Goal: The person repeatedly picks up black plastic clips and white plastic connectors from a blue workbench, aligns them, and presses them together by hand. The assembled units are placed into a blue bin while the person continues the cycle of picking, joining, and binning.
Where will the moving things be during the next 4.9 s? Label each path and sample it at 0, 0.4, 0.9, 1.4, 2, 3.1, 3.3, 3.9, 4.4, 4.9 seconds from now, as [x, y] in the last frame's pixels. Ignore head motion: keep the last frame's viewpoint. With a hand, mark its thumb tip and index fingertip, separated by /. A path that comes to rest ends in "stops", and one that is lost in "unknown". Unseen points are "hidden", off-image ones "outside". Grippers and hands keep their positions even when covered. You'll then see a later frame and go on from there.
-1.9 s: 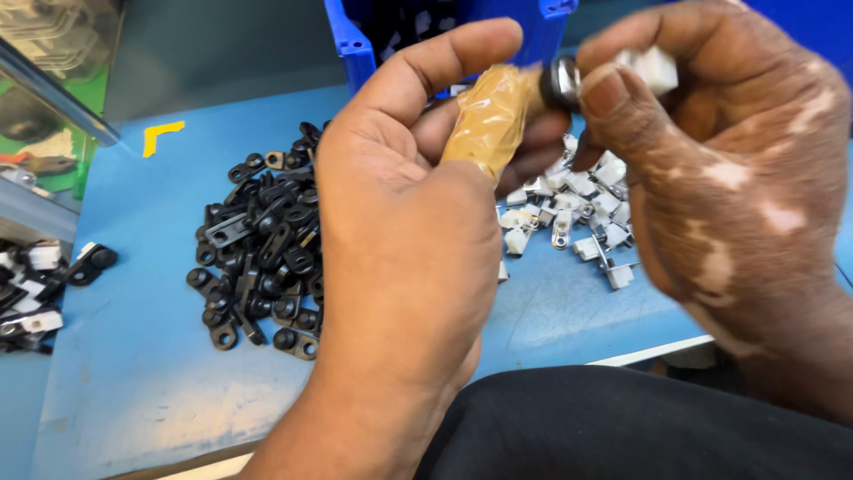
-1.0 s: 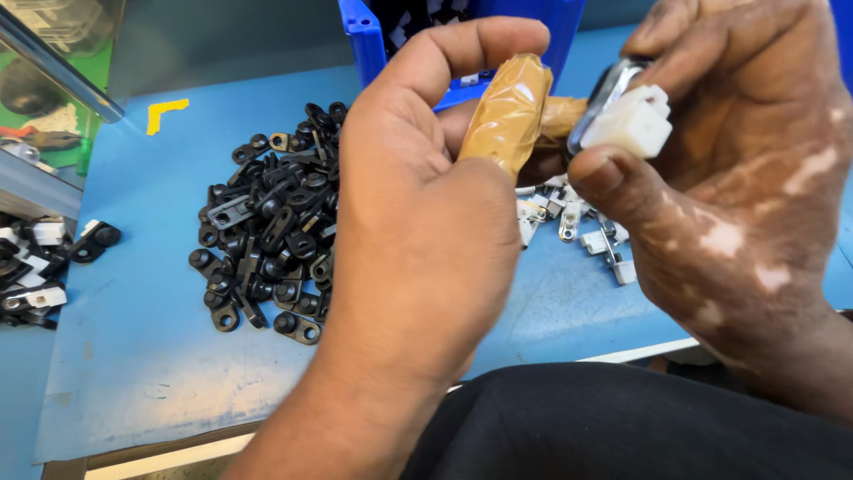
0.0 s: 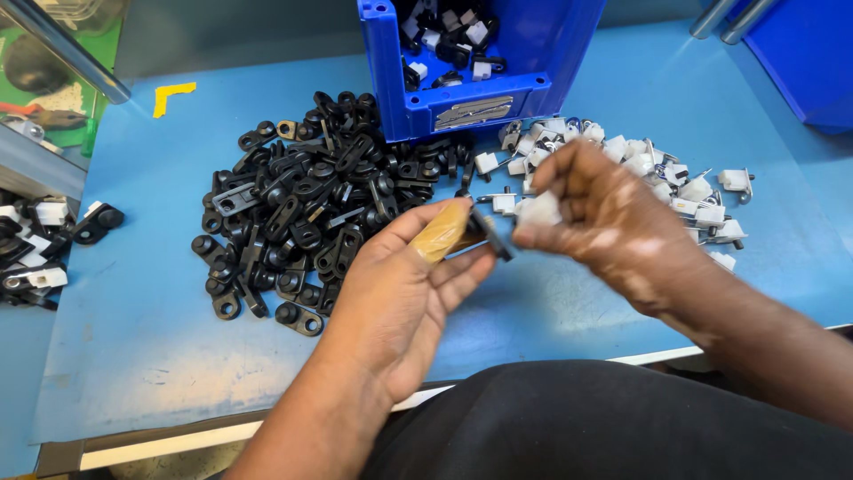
black plastic clip: [488, 233] [540, 205] [592, 142] [574, 138] [614, 82] [664, 111] [643, 139] hidden hidden hidden
white plastic connector: [538, 212] [559, 164] [608, 99] [618, 101] [724, 59] [646, 172] [646, 173] outside hidden hidden
black plastic clip: hidden hidden hidden hidden hidden hidden hidden hidden [459, 195] [551, 183]
white plastic connector: hidden hidden hidden hidden hidden hidden hidden hidden [532, 202] [599, 143]
left hand: [460, 229]/[468, 211] [497, 166]/[525, 171] [569, 153]/[580, 83] [572, 104]/[574, 54] [592, 48]/outside [580, 176]/[584, 97] [573, 201]/[589, 110] [485, 194]/[481, 172] [438, 200]/[455, 172] [525, 150]/[541, 142]
right hand: [521, 236]/[533, 196] [577, 199]/[560, 157] [603, 114]/[592, 73] [632, 150]/[670, 92] [670, 87]/[673, 50] [605, 242]/[703, 146] [603, 232]/[692, 153] [528, 196]/[539, 146] [541, 203]/[517, 199] [592, 173]/[604, 114]

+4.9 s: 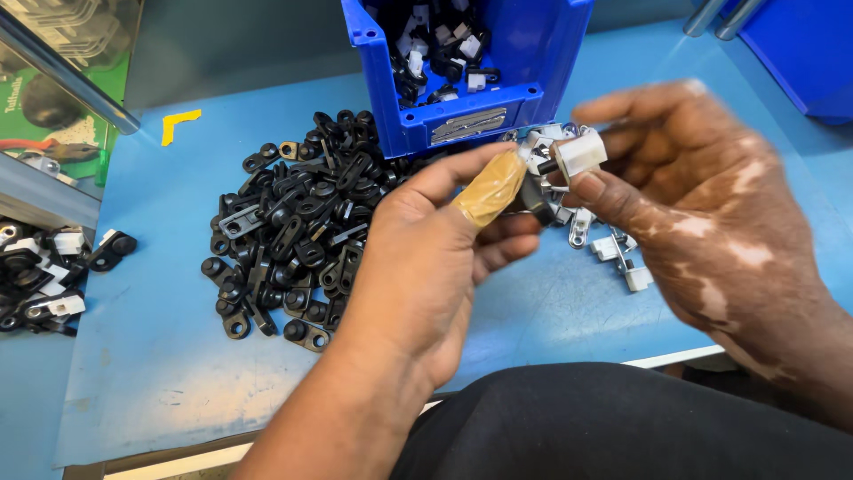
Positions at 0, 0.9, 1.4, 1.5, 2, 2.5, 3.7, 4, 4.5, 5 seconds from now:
black plastic clip: [536, 196] [543, 174] [582, 181] [574, 187] [598, 117] [554, 142] [638, 109] [584, 144] [562, 143] hidden
white plastic connector: [580, 155] [561, 124] [623, 106] [607, 121] [672, 90] [611, 138] [649, 169] [605, 183] [586, 172] hidden
left hand: [508, 166]/[525, 156] [522, 154]/[510, 73] [573, 154]/[556, 85] [540, 164]/[519, 99] [540, 155]/[488, 104] [541, 98]/[493, 64] [579, 175]/[526, 100] [558, 202]/[529, 140] [521, 193]/[514, 115] [471, 245]/[468, 227]
right hand: [575, 185]/[584, 126] [578, 162]/[581, 108] [601, 144]/[649, 64] [592, 144]/[640, 73] [615, 133]/[624, 85] [566, 140]/[572, 104] [600, 236]/[673, 144] [585, 228]/[624, 146] [544, 219]/[574, 145] [528, 217]/[511, 191]

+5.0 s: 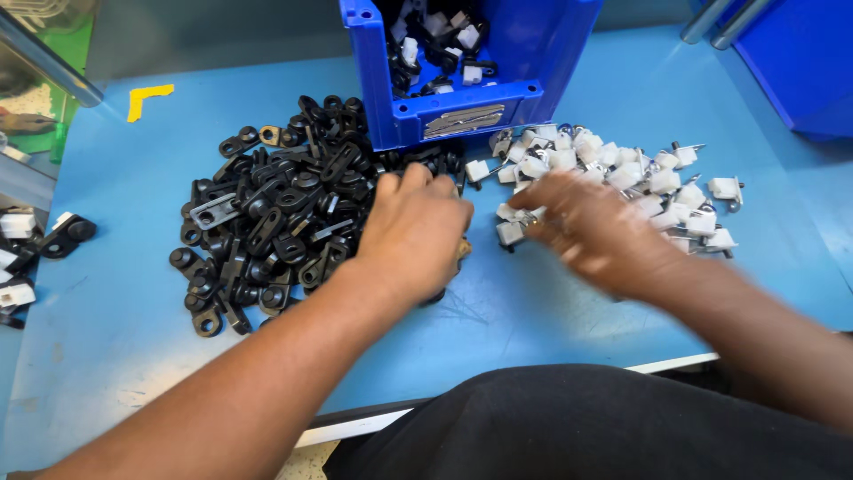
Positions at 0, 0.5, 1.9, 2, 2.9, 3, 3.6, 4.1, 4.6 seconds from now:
black plastic clip: hidden [465, 255] [589, 190] [614, 217] [603, 204] [585, 206] [611, 149] [598, 87] [635, 122]
white plastic connector: [510, 232] hidden [629, 193] [628, 153] [654, 120] [632, 129] [677, 129] [650, 102] [644, 173]
left hand: [462, 250]/[460, 231] [456, 248]/[474, 222] [541, 191]/[563, 205] [573, 186]/[577, 166] [630, 136]/[603, 53] [589, 150]/[568, 99] [556, 145]/[543, 80] [541, 86]/[522, 34] [624, 73]/[612, 10]
right hand: [523, 225]/[506, 196] [537, 270]/[518, 242] [627, 207]/[639, 159] [628, 180]/[629, 131] [622, 157]/[654, 85] [627, 165]/[659, 90] [624, 153]/[627, 117] [611, 162]/[651, 117] [595, 212]/[706, 114]

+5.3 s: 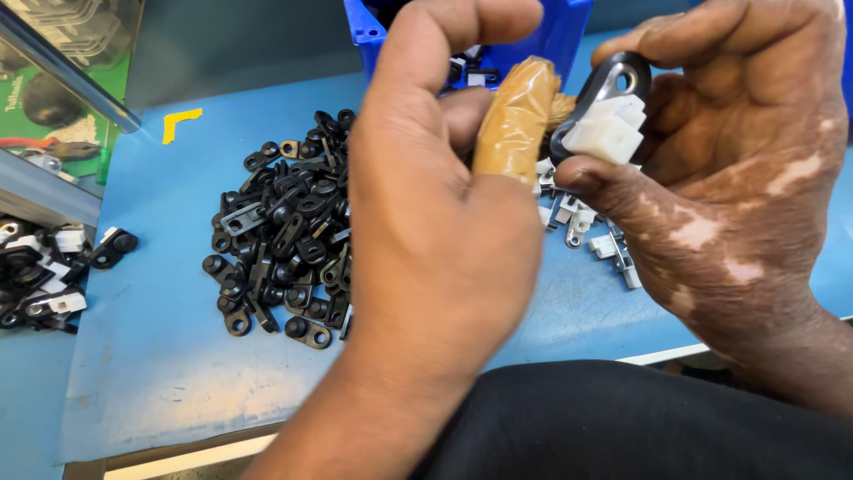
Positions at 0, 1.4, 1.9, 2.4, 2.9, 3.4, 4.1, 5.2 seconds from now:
black plastic clip: hidden [514, 225] [558, 191] [554, 132] [561, 115] [566, 102] [572, 83] [553, 144]
white plastic connector: hidden [550, 178] [591, 169] [598, 139] [596, 89] [634, 68] [666, 67] [592, 170]
left hand: [540, 126]/[531, 13] [483, 246]/[514, 189] [518, 156]/[530, 162] [513, 158]/[554, 161] [532, 124]/[502, 43] [558, 137]/[545, 102] [520, 123]/[515, 84] [532, 191]/[523, 143]
right hand: [570, 180]/[678, 79] [554, 191]/[542, 164] [594, 192]/[607, 137] [605, 156]/[601, 108] [601, 131]/[629, 48] [587, 91]/[618, 28] [593, 61]/[600, 28] [554, 217]/[560, 172]

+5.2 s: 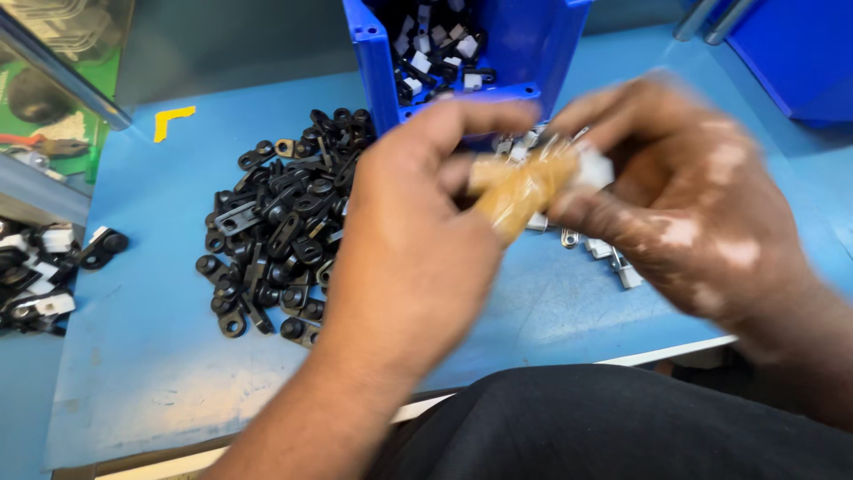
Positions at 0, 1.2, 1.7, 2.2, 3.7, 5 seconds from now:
black plastic clip: hidden [534, 150] [533, 103] [562, 127] hidden [614, 72]
white plastic connector: hidden [564, 139] [576, 80] [603, 82] [703, 61] [606, 143]
left hand: [530, 191]/[519, 142] [483, 161]/[516, 180] [542, 144]/[524, 71] [513, 152]/[513, 87] [569, 130]/[568, 32] [565, 134]/[541, 60]
right hand: [552, 216]/[556, 172] [573, 170]/[569, 134] [576, 111]/[569, 68] [582, 118]/[620, 72] [639, 106]/[638, 100] [549, 189]/[628, 87]

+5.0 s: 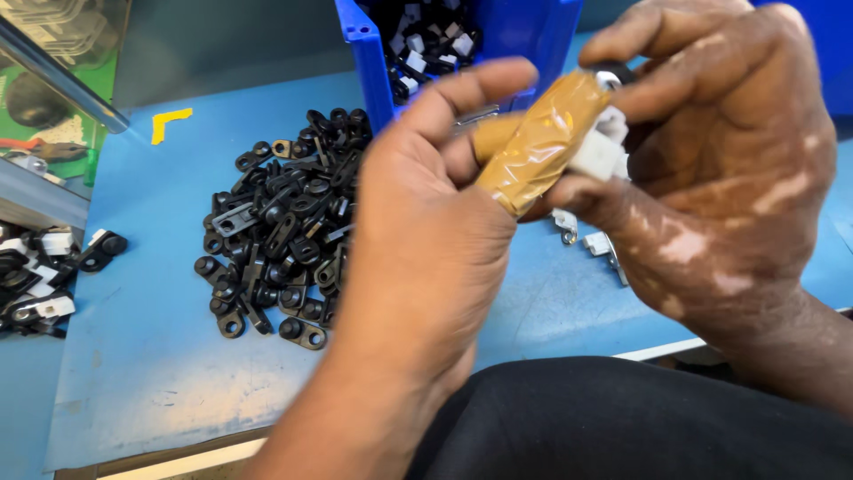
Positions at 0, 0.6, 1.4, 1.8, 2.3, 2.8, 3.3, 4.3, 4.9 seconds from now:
black plastic clip: [608, 75] [523, 189] hidden hidden hidden hidden hidden hidden hidden
white plastic connector: [600, 147] [551, 188] hidden hidden hidden hidden hidden hidden hidden
black plastic clip: hidden hidden hidden hidden hidden [520, 252] [557, 194] [548, 186] [567, 166]
white plastic connector: hidden hidden hidden hidden hidden [589, 193] [590, 159] [595, 112] [615, 97]
left hand: [559, 137]/[536, 63] [433, 161]/[477, 176] [424, 245]/[416, 209] [497, 209]/[485, 155] [500, 204]/[489, 159] [517, 253]/[503, 239] [517, 170]/[549, 172] [536, 133]/[528, 110] [548, 156]/[536, 109]
right hand: [543, 192]/[621, 90] [531, 231]/[544, 180] [541, 230]/[541, 208] [539, 231]/[536, 203] [507, 189]/[501, 166] [577, 201]/[564, 184] [595, 177]/[602, 144] [572, 148]/[612, 89] [581, 134]/[644, 73]

